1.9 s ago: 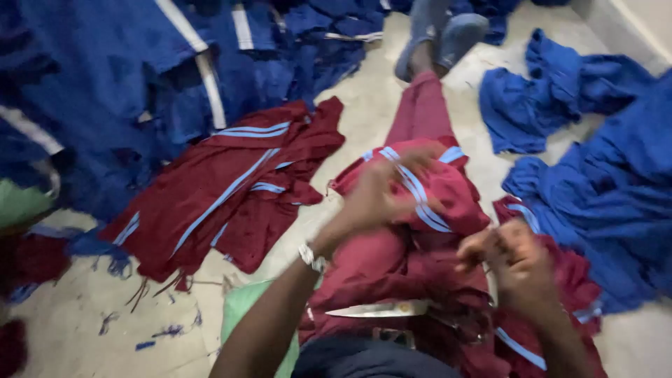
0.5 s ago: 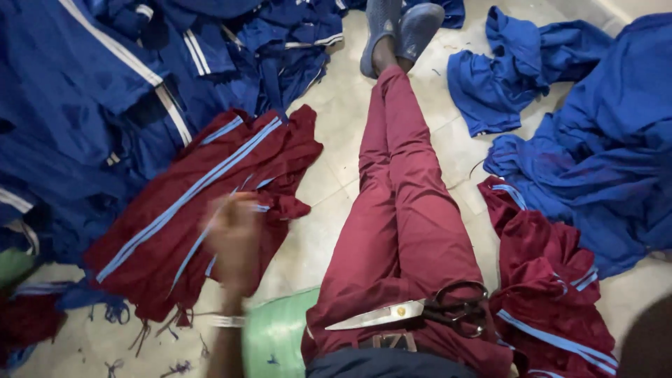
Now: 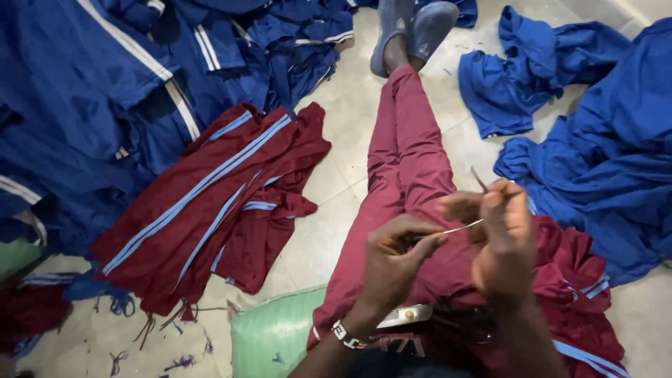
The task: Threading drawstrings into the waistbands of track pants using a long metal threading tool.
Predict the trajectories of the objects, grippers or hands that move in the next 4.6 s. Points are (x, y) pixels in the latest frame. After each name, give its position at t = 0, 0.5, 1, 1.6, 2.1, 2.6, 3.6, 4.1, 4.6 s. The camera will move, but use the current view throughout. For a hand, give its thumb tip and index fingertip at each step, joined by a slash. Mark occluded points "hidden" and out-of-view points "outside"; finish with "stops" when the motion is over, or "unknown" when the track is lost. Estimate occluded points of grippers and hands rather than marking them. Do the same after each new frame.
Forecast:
long metal threading tool: (460, 228) (437, 217) (438, 219) (442, 225) (439, 229) hidden hidden (435, 222) (521, 192)
maroon drawstring: (479, 181) (445, 208) (435, 253) (444, 221) (441, 225) hidden hidden (437, 222) (473, 212)
left hand: (446, 237)/(444, 233) (425, 221)/(429, 212) (442, 237)/(446, 233) (448, 241)/(451, 241) (440, 242)/(445, 241) (439, 235)/(424, 218) (434, 231)/(421, 221) (426, 233)/(430, 225) (431, 232)/(435, 224)
right hand: (490, 194)/(492, 198) (449, 210)/(445, 199) (447, 209)/(439, 212) (451, 219)/(445, 224) (444, 222)/(444, 222) (434, 228)/(432, 235) (437, 230)/(446, 201) (453, 221)/(481, 202) (531, 190)/(557, 182)

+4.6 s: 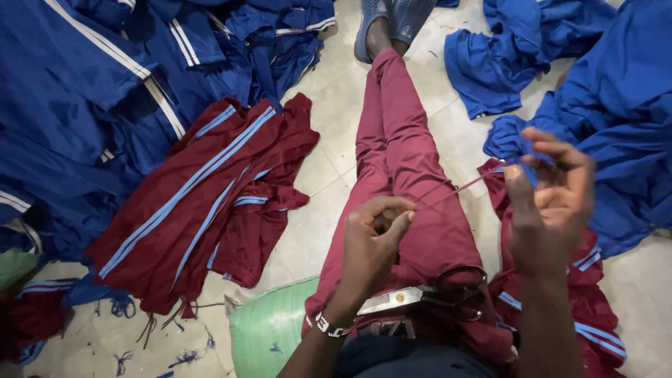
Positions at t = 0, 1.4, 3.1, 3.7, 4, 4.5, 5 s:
maroon track pants with light blue stripes: (593, 320) (577, 332) outside (427, 178) (421, 171) (420, 206) (404, 225)
long metal threading tool: (498, 170) (534, 278) hidden hidden hidden (524, 66) (455, 181)
maroon drawstring: (452, 193) (479, 247) (465, 147) hidden hidden hidden hidden
left hand: (413, 216)/(416, 208) (393, 208)/(393, 203) outside (392, 137)/(402, 116) (393, 135)/(408, 123) (349, 199)/(340, 206) (403, 198)/(420, 184)
right hand: (506, 168)/(532, 158) (495, 279)/(526, 285) outside (422, 164)/(457, 135) (390, 195)/(440, 153) (504, 164)/(527, 147) (506, 173)/(524, 210)

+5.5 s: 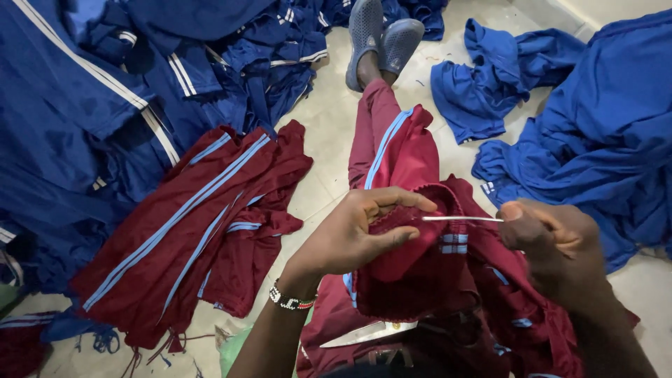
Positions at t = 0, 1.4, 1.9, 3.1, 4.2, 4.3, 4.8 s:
maroon track pants with light blue stripes: (415, 257) (423, 259) (427, 242) (443, 220) (430, 213) (440, 211) (443, 233)
left hand: (422, 232)/(436, 210) (440, 219)/(449, 188) (430, 206)/(438, 190) (397, 203)/(420, 184) (384, 177)/(376, 192) (412, 192)/(408, 188) (405, 218)/(418, 185)
right hand: (507, 208)/(535, 249) (444, 202)/(446, 174) (420, 203)/(420, 197) (478, 179)/(480, 185) (479, 208)/(479, 159) (428, 229)/(446, 175) (438, 203)/(439, 190)

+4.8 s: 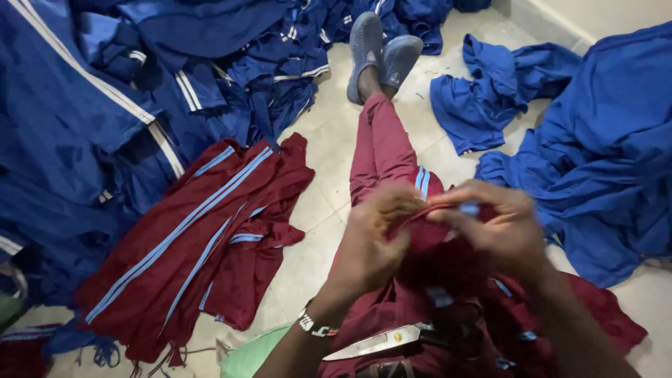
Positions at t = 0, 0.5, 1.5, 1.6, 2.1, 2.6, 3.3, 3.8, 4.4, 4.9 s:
maroon track pants with light blue stripes: (441, 247) (427, 249) (439, 255) (442, 250) (470, 240) (443, 241) (445, 251) (450, 247) (459, 248) (433, 197)
left hand: (403, 232)/(416, 200) (422, 230)/(427, 216) (422, 238)/(434, 237) (435, 242)/(440, 243) (436, 229)/(418, 258) (405, 222)/(371, 257) (415, 252)/(407, 272) (409, 245)/(413, 205) (452, 261)/(416, 296) (381, 188)/(378, 212)
right hand: (436, 217)/(437, 205) (419, 232)/(419, 203) (434, 216)/(449, 231) (441, 205)/(451, 231) (524, 187)/(509, 202) (474, 208)/(473, 210) (486, 214)/(502, 233) (503, 194)/(494, 216) (462, 218)/(477, 209) (452, 235)/(436, 117)

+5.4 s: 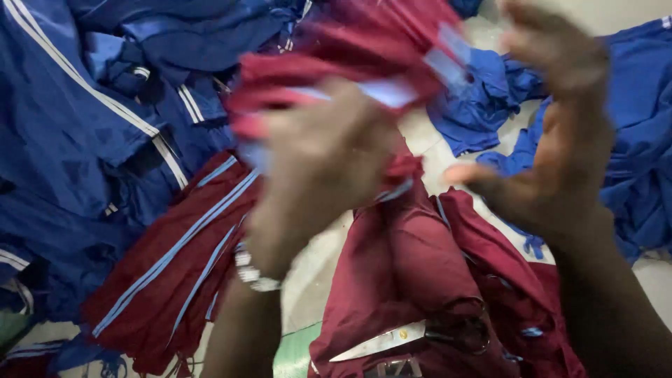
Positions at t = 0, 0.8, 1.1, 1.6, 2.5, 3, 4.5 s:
maroon track pants with light blue stripes: (362, 63) (463, 237) (454, 241) (456, 246) (435, 243) (455, 244) (475, 209)
left hand: (359, 127)/(355, 119) (461, 202)/(459, 193) (451, 213)/(450, 205) (447, 233)/(445, 225) (435, 230)/(433, 232) (453, 233)/(435, 258) (463, 170)/(440, 170)
right hand: (452, 172)/(501, 62) (482, 206)/(472, 194) (464, 217)/(457, 199) (474, 217)/(480, 215) (440, 214)/(451, 219) (512, 200)/(470, 230) (516, 240)/(464, 146)

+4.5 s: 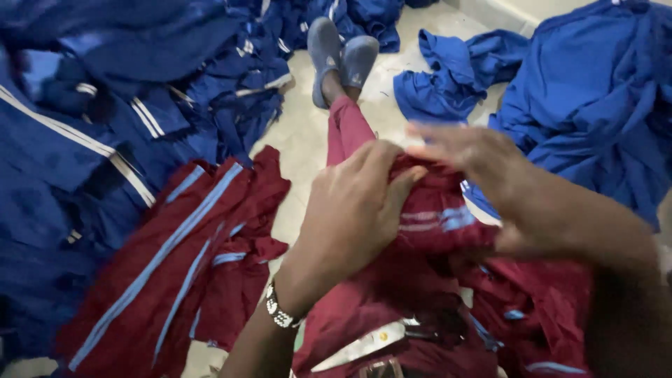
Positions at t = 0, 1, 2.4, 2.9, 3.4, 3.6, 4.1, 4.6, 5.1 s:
maroon track pants with light blue stripes: (436, 215) (432, 213) (436, 242) (432, 244) (423, 242) (426, 238) (449, 238) (435, 216) (447, 231)
left hand: (419, 178)/(398, 179) (351, 204)/(371, 187) (438, 219)/(437, 210) (422, 225)/(423, 204) (419, 239)/(423, 232) (420, 237)/(428, 222) (432, 221)/(390, 247) (416, 247)/(388, 283) (426, 207)/(423, 196)
right hand: (482, 240)/(419, 152) (486, 181)/(489, 175) (448, 218)/(444, 206) (412, 224)/(417, 199) (433, 215)/(441, 217) (420, 206)/(427, 218) (496, 201)/(492, 219) (504, 159)/(521, 150) (458, 194)/(481, 185)

